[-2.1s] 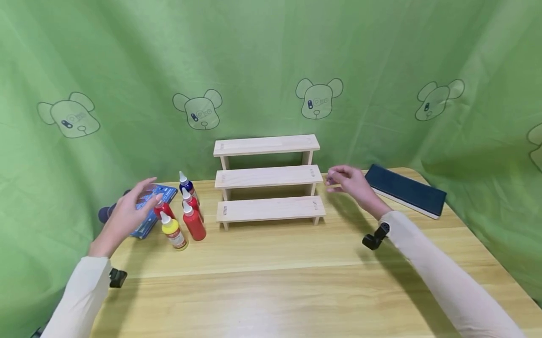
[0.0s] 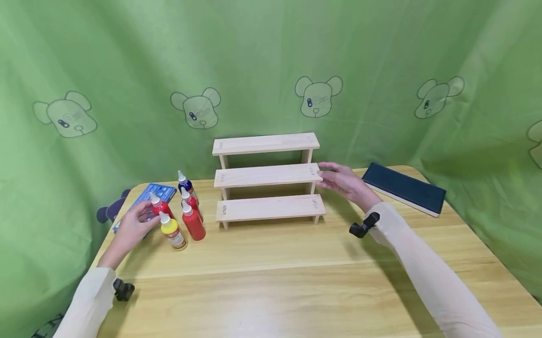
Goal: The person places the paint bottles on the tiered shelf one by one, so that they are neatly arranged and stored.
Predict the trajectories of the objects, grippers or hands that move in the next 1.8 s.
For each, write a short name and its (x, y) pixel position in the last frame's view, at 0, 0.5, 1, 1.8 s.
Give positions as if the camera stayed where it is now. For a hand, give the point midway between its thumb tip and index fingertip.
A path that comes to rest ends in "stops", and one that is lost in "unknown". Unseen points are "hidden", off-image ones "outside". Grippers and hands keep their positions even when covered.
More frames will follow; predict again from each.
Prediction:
red paint bottle: (162, 209) (158, 204) (148, 178) (172, 142)
left hand: (175, 209) (170, 200) (159, 171) (184, 133)

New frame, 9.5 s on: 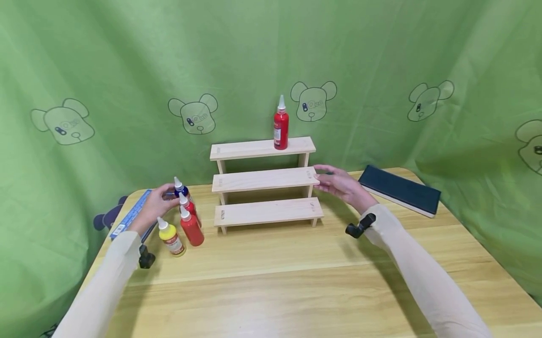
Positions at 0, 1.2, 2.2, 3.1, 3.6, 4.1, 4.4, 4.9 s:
dark blue paint bottle: (182, 193) (174, 160) (208, 136) (243, 131) (253, 130) (258, 130) stops
left hand: (196, 192) (189, 152) (220, 128) (257, 122) (266, 121) (272, 121) (272, 122) (265, 124)

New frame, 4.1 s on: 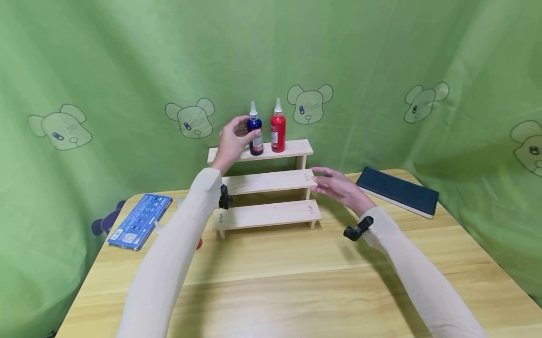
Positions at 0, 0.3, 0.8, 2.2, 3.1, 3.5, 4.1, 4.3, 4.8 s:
yellow paint bottle: (169, 244) (169, 244) (169, 244) (169, 244) (169, 244) (169, 244) (168, 238) (167, 236) (164, 232)
left hand: (269, 124) (269, 125) (262, 127) (211, 163) (183, 190) (186, 215) (185, 234) (184, 230) (178, 222)

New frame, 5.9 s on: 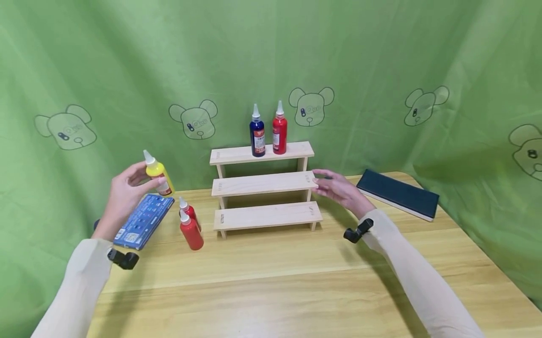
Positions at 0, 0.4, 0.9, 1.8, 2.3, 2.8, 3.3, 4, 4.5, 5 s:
yellow paint bottle: (159, 177) (181, 154) (216, 139) (237, 137) stops
orange-red paint bottle: (191, 233) (191, 233) (191, 233) (191, 233) (191, 233) (191, 233) (191, 233) (191, 233) (195, 235) (205, 216)
left hand: (174, 170) (195, 146) (231, 133) (250, 130) (217, 141) (191, 175) (188, 200) (202, 226) (209, 227) (219, 207)

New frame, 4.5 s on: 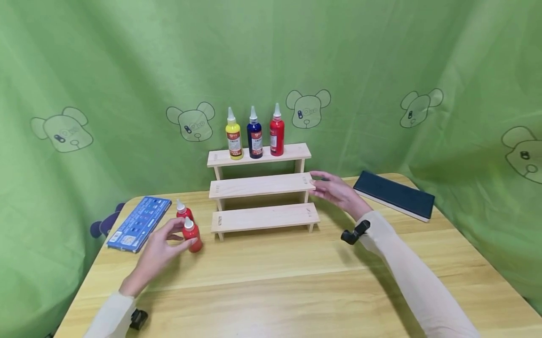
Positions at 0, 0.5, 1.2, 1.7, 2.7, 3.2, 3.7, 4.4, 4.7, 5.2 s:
orange-red paint bottle: (192, 237) (202, 218) (238, 172) (267, 163) (281, 167) stops
left hand: (207, 229) (217, 209) (250, 161) (281, 154) (293, 160) (273, 160) (216, 172) (201, 215) stops

